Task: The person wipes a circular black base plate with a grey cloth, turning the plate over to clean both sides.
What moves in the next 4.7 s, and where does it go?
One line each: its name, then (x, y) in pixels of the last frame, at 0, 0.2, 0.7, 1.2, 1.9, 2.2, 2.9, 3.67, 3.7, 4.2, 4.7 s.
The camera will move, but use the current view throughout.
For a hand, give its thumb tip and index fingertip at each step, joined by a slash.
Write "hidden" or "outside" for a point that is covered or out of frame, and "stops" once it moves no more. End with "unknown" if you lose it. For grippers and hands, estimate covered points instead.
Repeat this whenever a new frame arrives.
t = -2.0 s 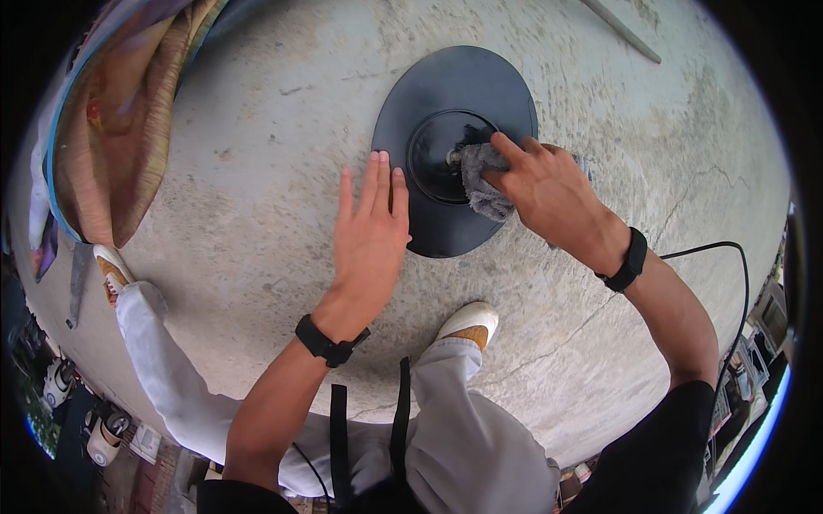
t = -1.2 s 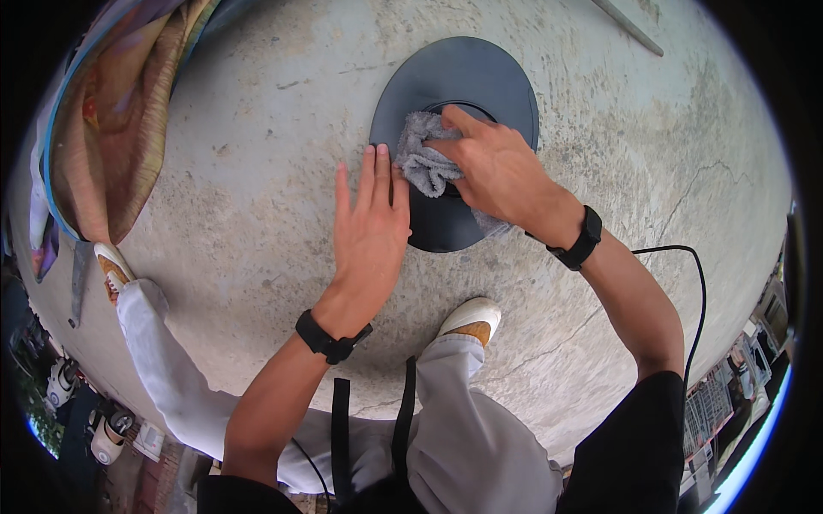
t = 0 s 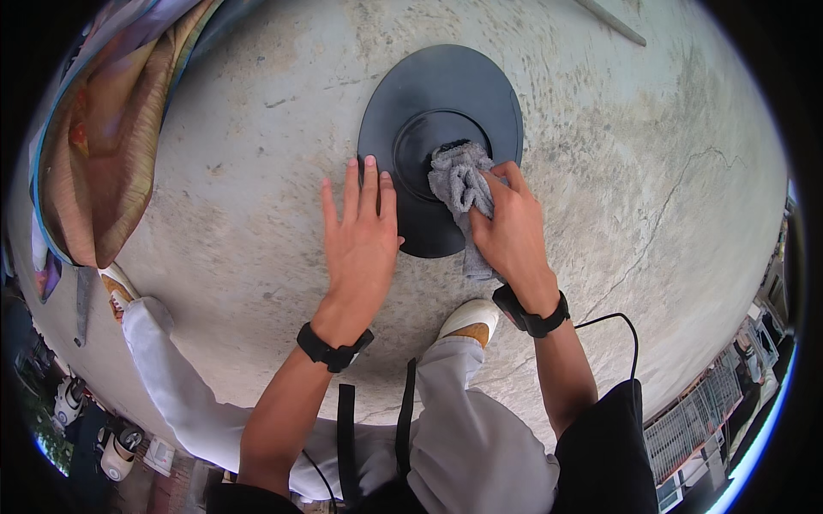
black oval base plate: (441, 152) (441, 152) (441, 152) (441, 152) (441, 152) (441, 152) (444, 148) (564, 107) (567, 110) (530, 140) (525, 138)
grey cloth: (463, 190) (471, 215) (398, 169) (420, 249) (462, 239) (503, 252) (404, 232) (334, 252) (338, 250) (388, 239) (424, 235)
left hand: (400, 248)/(390, 190) (443, 261)/(414, 199) (408, 182)/(388, 139) (426, 297)/(427, 255) (461, 277)/(465, 231) (497, 285)/(509, 246) (415, 251)/(389, 204) (343, 257)/(308, 214) (347, 256)/(313, 214) (405, 252)/(370, 208) (436, 245)/(409, 202)
right hand: (482, 215)/(481, 178) (480, 262)/(483, 216) (503, 236)/(499, 196) (509, 227)/(507, 184) (541, 242)/(531, 207) (545, 236)/(541, 202) (562, 181)/(547, 172) (600, 227)/(613, 214) (598, 224)/(610, 213) (530, 230)/(533, 219) (518, 223)/(520, 208)

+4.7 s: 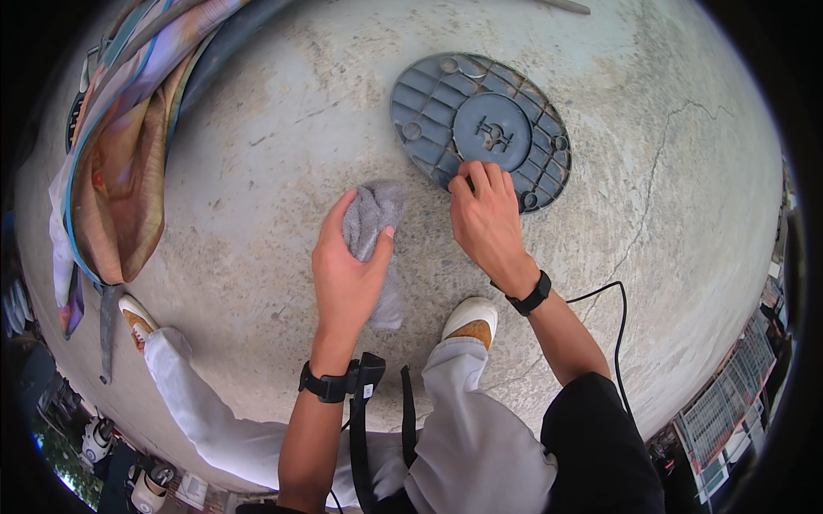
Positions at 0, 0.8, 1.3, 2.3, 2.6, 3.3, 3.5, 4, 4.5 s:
black oval base plate: (482, 132) (480, 130) (481, 132) (459, 155) stops
grey cloth: (374, 234) (383, 240) (370, 254) (350, 240) (416, 187) (397, 84) (352, 115) (422, 273) (548, 295)
left hand: (385, 241)/(357, 208) (387, 244)/(370, 211) (369, 262)/(350, 227) (347, 244)/(333, 215) (427, 198)/(400, 177) (442, 281)/(461, 272) (430, 278)/(445, 263) (390, 320)/(404, 314) (440, 229)/(478, 208)
right hand: (468, 209)/(464, 194) (460, 212)/(462, 201) (468, 217)/(472, 214) (542, 171)/(536, 165) (426, 245)/(444, 193) (431, 102)/(390, 58) (395, 128)/(341, 95) (458, 296)/(421, 276) (554, 324)/(558, 287)

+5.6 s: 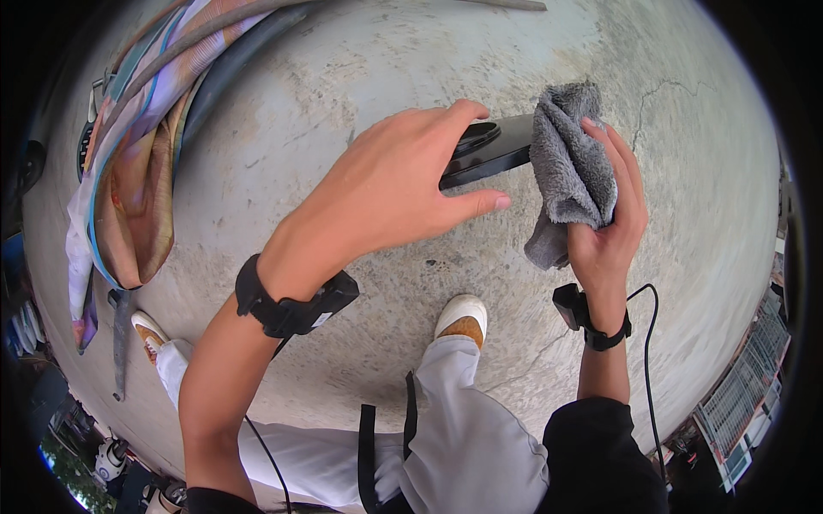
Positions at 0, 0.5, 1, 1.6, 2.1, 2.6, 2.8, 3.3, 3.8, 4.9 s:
black oval base plate: (486, 148) (433, 145) (439, 137) (426, 162) (466, 138) (428, 153) (432, 142) (442, 170) (448, 174) (473, 169)
grey cloth: (568, 167) (542, 147) (396, 149) (534, 120) (417, 171) (499, 134) (510, 128) (511, 162) (477, 225) (506, 218)
left hand: (490, 210)/(476, 148) (380, 183)/(364, 152) (371, 177)/(362, 157) (358, 209)/(352, 190) (399, 197)/(383, 162) (340, 217)/(338, 206) (343, 207)/(340, 204) (335, 160)/(359, 138) (519, 116)/(489, 112) (416, 145)/(395, 183)
right hand: (588, 201)/(587, 133) (556, 166)/(551, 117) (442, 210)/(388, 139) (546, 135)/(538, 98) (455, 226)/(412, 155) (512, 162)/(505, 103) (540, 163)/(514, 86) (543, 195)/(522, 129) (501, 258)/(470, 226) (511, 265)/(504, 205)

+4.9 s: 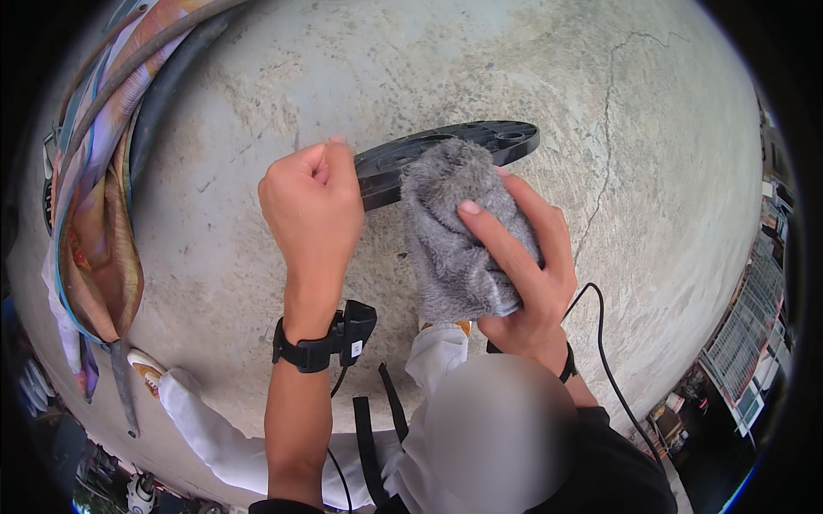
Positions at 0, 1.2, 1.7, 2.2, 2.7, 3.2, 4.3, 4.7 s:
black oval base plate: (431, 152) (357, 203) (279, 249) (206, 257) (206, 264) (176, 275) (203, 227) (202, 218)
grey cloth: (460, 231) (479, 163) (321, 212) (229, 249) (115, 377) (207, 250) (223, 202) (263, 159)
left hand: (342, 152)/(325, 203) (224, 210)/(234, 254) (188, 275)/(205, 285) (88, 386)/(124, 382) (97, 318)/(127, 357) (96, 360)/(117, 377) (123, 288)/(138, 317) (125, 304)/(145, 331)
right hand: (474, 283)/(452, 222) (479, 160)/(471, 143) (311, 212)/(307, 155) (249, 252)/(203, 187) (200, 396)/(77, 376) (269, 259)/(167, 216) (277, 217)/(195, 168) (301, 158)/(245, 113)

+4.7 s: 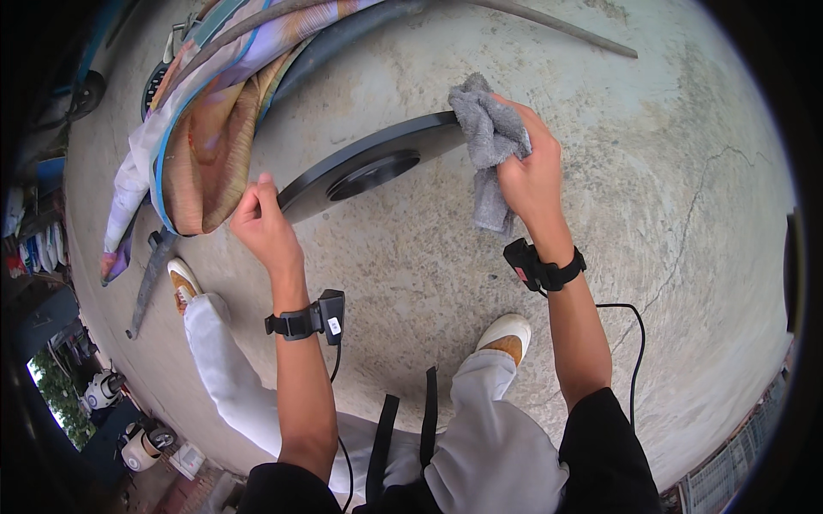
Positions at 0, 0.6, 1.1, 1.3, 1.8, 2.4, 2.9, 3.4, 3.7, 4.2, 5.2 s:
black oval base plate: (366, 163) (340, 159) (361, 151) (374, 162) (389, 173) (389, 173) (389, 173) (389, 173) (394, 176) (397, 184) (85, 395)
grey cloth: (490, 141) (454, 137) (512, 148) (518, 179) (450, 178) (325, 132) (354, 219) (449, 303) (474, 273) (531, 247) hidden
left hand: (269, 192)/(273, 226) (252, 207)/(272, 207) (292, 186)/(310, 181) (305, 210)/(322, 208) (438, 222)/(428, 193) (353, 267)/(341, 245) (257, 243)/(260, 234) (373, 234)/(368, 216) (414, 270)/(408, 220) (422, 287)/(409, 207) unknown
right hand: (517, 156)/(493, 103) (493, 184)/(473, 111) (520, 159)/(520, 110) (528, 176)/(522, 155) (457, 201)/(464, 157) (350, 125)/(315, 114) (336, 242)/(332, 236) (476, 326)/(443, 312) (516, 301)/(471, 268) (545, 247)/(535, 230) unknown

